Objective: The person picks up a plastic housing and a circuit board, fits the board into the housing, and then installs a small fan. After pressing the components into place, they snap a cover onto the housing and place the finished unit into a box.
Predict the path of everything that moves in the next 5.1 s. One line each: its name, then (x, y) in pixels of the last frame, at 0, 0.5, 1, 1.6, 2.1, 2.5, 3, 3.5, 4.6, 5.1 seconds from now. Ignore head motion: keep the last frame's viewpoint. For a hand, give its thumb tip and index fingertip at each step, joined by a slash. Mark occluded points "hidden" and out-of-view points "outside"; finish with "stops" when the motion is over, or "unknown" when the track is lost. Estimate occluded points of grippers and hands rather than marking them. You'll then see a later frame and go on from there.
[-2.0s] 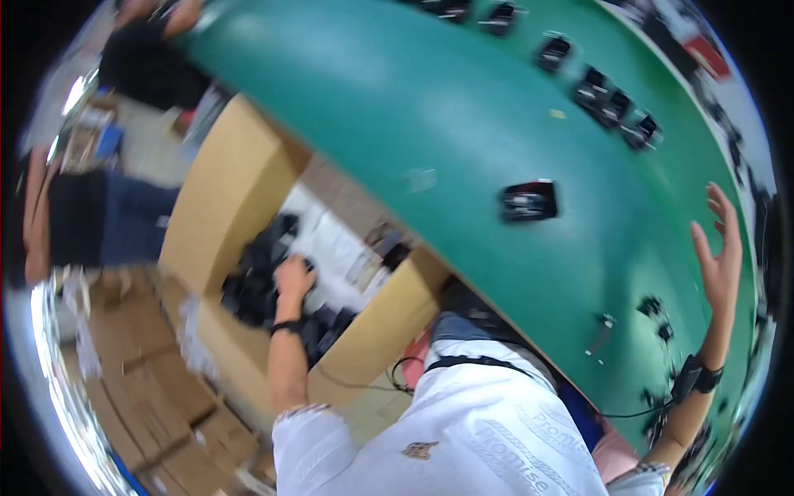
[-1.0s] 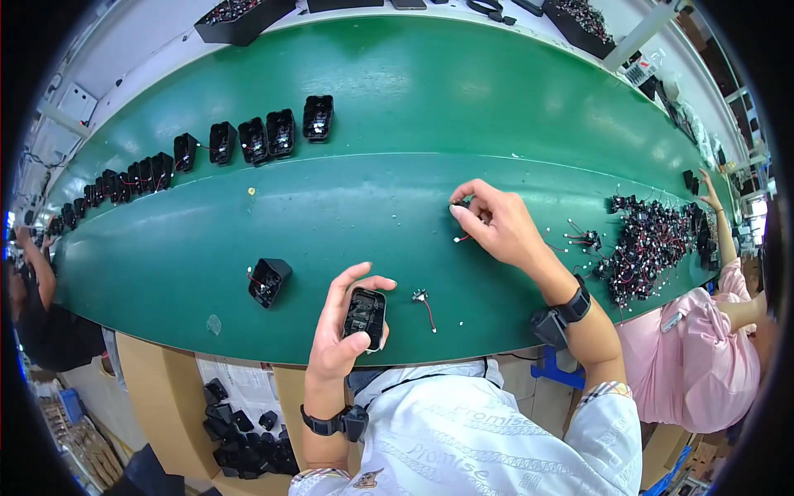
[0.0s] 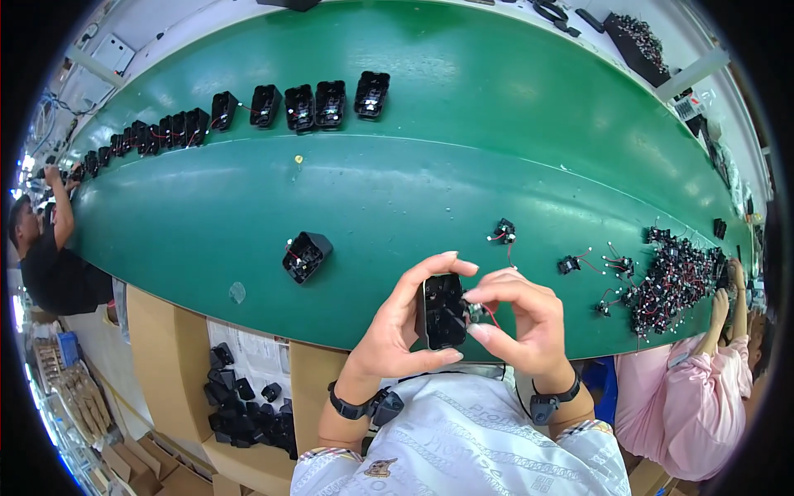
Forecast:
black plastic housing: (444, 311) (437, 323) (418, 323) (416, 313) (406, 186) (395, 99) (379, 99) stops
black plastic housing: hidden hidden hidden hidden hidden hidden hidden hidden (409, 290) (458, 311)
small wired circuit board: (475, 311) (468, 310) (440, 336) (416, 328) hidden hidden hidden hidden hidden hidden
small wired circuit board: (571, 264) (571, 264) (571, 264) (571, 264) hidden hidden hidden (569, 263) (586, 290) (555, 279)
small wired circuit board: (564, 265) (564, 265) (564, 265) (564, 265) hidden hidden hidden (558, 257) (549, 217) (549, 217)
left hand: (460, 363)/(454, 254) (436, 386)/(445, 266) (369, 286)/(451, 309) (393, 259)/(428, 311) (288, 306)/(312, 282) (253, 371)/(231, 367) (259, 386)/(245, 380) (211, 363)/(213, 368) (427, 312)/(408, 256) (475, 337)/(462, 267)
right hand: (477, 329)/(471, 303) (478, 317)/(482, 309) (441, 346)/(443, 332) (431, 337)/(426, 316) (419, 224)/(414, 191) (388, 124)/(403, 99) (552, 248)/(552, 228) (555, 266)/(567, 254) (588, 299)/(585, 281) (553, 296)/(557, 286)

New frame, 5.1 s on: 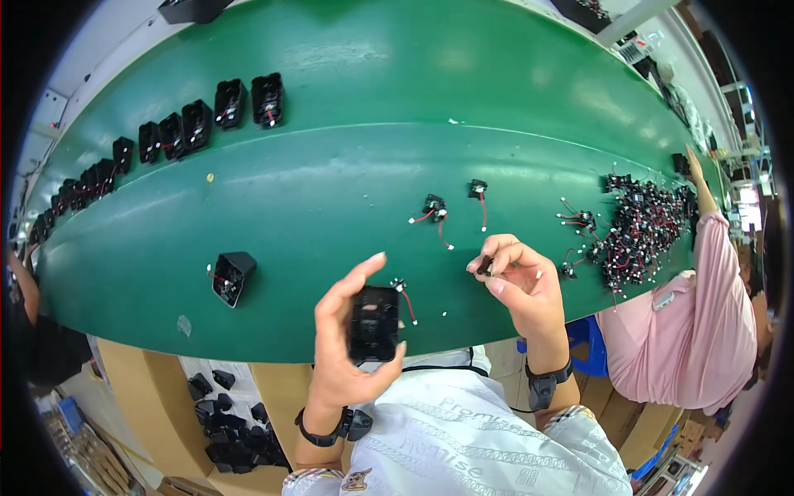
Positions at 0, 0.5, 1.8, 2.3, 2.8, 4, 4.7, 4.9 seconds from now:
black plastic housing: (373, 325) (383, 330) (369, 352) (356, 350) (312, 107) (260, 115) stops
black plastic housing: hidden hidden hidden hidden hidden (283, 355) (378, 324) (375, 331)
small wired circuit board: (484, 265) (429, 320) (374, 375) (345, 373) hidden hidden hidden hidden
small wired circuit board: (478, 188) (478, 188) (478, 188) (478, 188) (478, 188) (450, 194) (412, 335) (393, 339)
left hand: (403, 344)/(364, 278) (409, 352)/(381, 282) (359, 381)/(391, 305) (344, 367)/(358, 265) (209, 377)/(194, 379) (293, 379)/(262, 331) (367, 356)/(378, 286) (372, 359)/(379, 292)
right hand: (488, 281)/(490, 270) (443, 327)/(456, 314) (414, 365)/(406, 369) (394, 372)/(379, 331) (344, 118)/(334, 84) (477, 210)/(465, 200) (416, 346)/(419, 336) (394, 346)/(398, 338)

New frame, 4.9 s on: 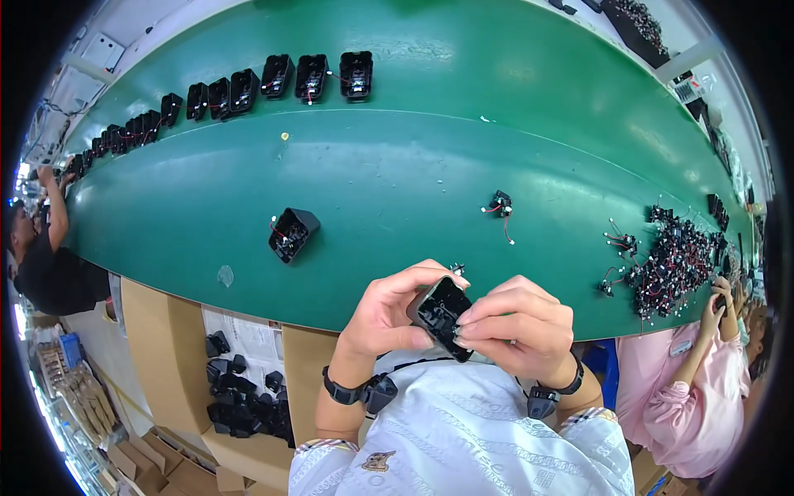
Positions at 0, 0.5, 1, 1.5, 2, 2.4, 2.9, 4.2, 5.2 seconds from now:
black plastic housing: (444, 317) (443, 328) (444, 326) (360, 150) (378, 81) (384, 85) stops
black plastic housing: hidden hidden hidden hidden hidden (235, 368) (372, 299) (448, 309) (453, 294)
small wired circuit board: (501, 202) (501, 202) (501, 202) (501, 202) (501, 202) (501, 202) (526, 235) (464, 298) (460, 312)
left hand: (434, 347)/(452, 279) (427, 352)/(451, 288) (424, 353)/(457, 281) (265, 329)/(267, 307) (289, 376)/(267, 367) (224, 353)/(236, 361) (403, 299)/(369, 278) (422, 295)/(453, 268) (424, 292)/(432, 257)
right hand: (459, 338)/(469, 329) (476, 337)/(472, 332) (471, 342)/(467, 337) (427, 173)/(422, 121) (409, 96)/(411, 62) (522, 223)/(521, 200) (534, 239)/(530, 220) (470, 309)/(476, 302) (467, 319)/(473, 315)

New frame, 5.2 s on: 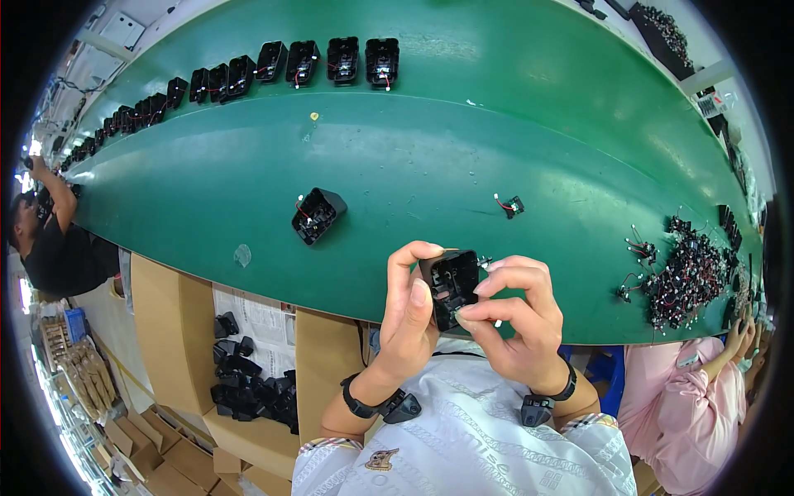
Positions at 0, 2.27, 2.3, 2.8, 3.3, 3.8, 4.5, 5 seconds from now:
black plastic housing: (452, 289) (451, 276) (449, 277) (459, 274) (445, 274) (402, 89) (370, 60) (370, 60)
small wired circuit board: (457, 310) (456, 296) (454, 296) (450, 288) (441, 286) hidden hidden hidden
small wired circuit board: (514, 206) (514, 206) (514, 206) (514, 206) (514, 206) (514, 206) (514, 206) (529, 219)
left hand: (419, 285)/(432, 247) (434, 270)/(440, 234) (434, 269)/(440, 234) (434, 260)/(448, 232) (412, 256)/(443, 224) (229, 330)/(226, 320) (301, 381)/(293, 375) (224, 346)/(235, 352)
right hand: (465, 316)/(471, 313) (479, 298)/(478, 298) (480, 297)/(478, 297) (465, 291)/(467, 283) (453, 312)/(451, 243) (425, 118)/(398, 41) (512, 210)/(504, 179) (530, 228)/(534, 217)

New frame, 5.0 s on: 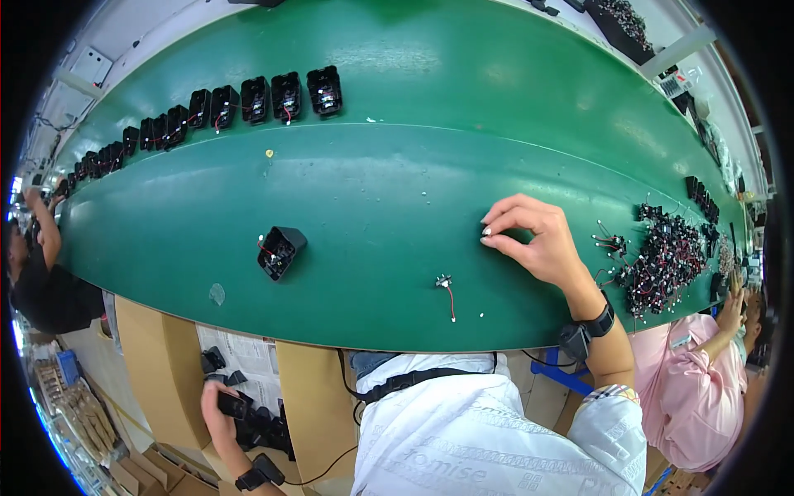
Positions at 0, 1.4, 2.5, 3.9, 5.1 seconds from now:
black plastic housing: (232, 404) (429, 315) (399, 283) (341, 66) (341, 66)
small wired circuit board: (490, 232) (460, 327) (419, 286) hidden hidden
left hand: (211, 384)/(223, 389) (452, 338)/(421, 264) (430, 306)/(378, 250) (239, 350)/(212, 351) (217, 346)/(244, 341)
right hand: (493, 240)/(495, 230) (479, 335)/(484, 335) (420, 315)/(391, 225) (513, 273)/(499, 258) (532, 24)/(522, 25)

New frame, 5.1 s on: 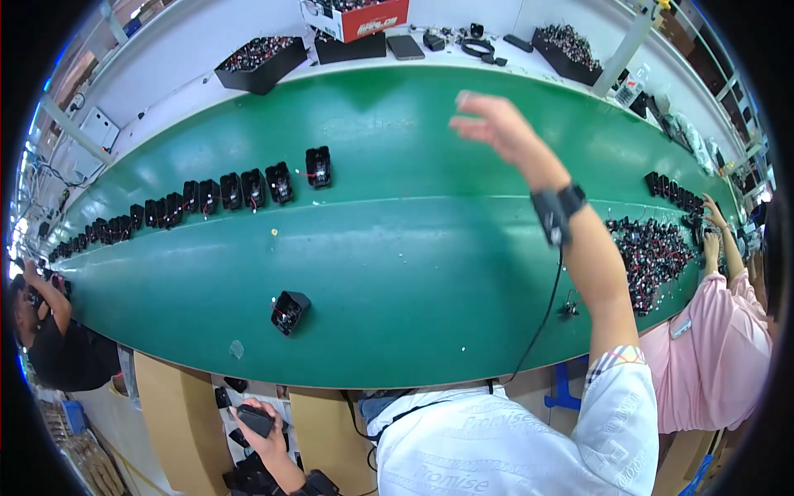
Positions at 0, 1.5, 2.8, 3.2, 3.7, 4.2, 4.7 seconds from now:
black plastic housing: (256, 419) (309, 319) (411, 341) (408, 333) (424, 332) (428, 345) (406, 347)
black plastic housing: (290, 312) (323, 294) stops
small wired circuit board: (285, 319) (367, 309) (440, 334) (437, 315) (440, 339) (435, 332) (438, 352)
left hand: (229, 409)/(254, 405) (327, 317)/(299, 295) (428, 332)/(430, 314) (370, 311)/(421, 301) (388, 309)/(431, 309) (433, 376)/(431, 301) (350, 342)/(424, 332)
right hand: (464, 96)/(459, 98) (374, 271)/(387, 283) (443, 332)/(442, 324) (448, 315)/(446, 308) (448, 344)/(461, 346) (444, 337)/(451, 333) (453, 347)/(455, 348)

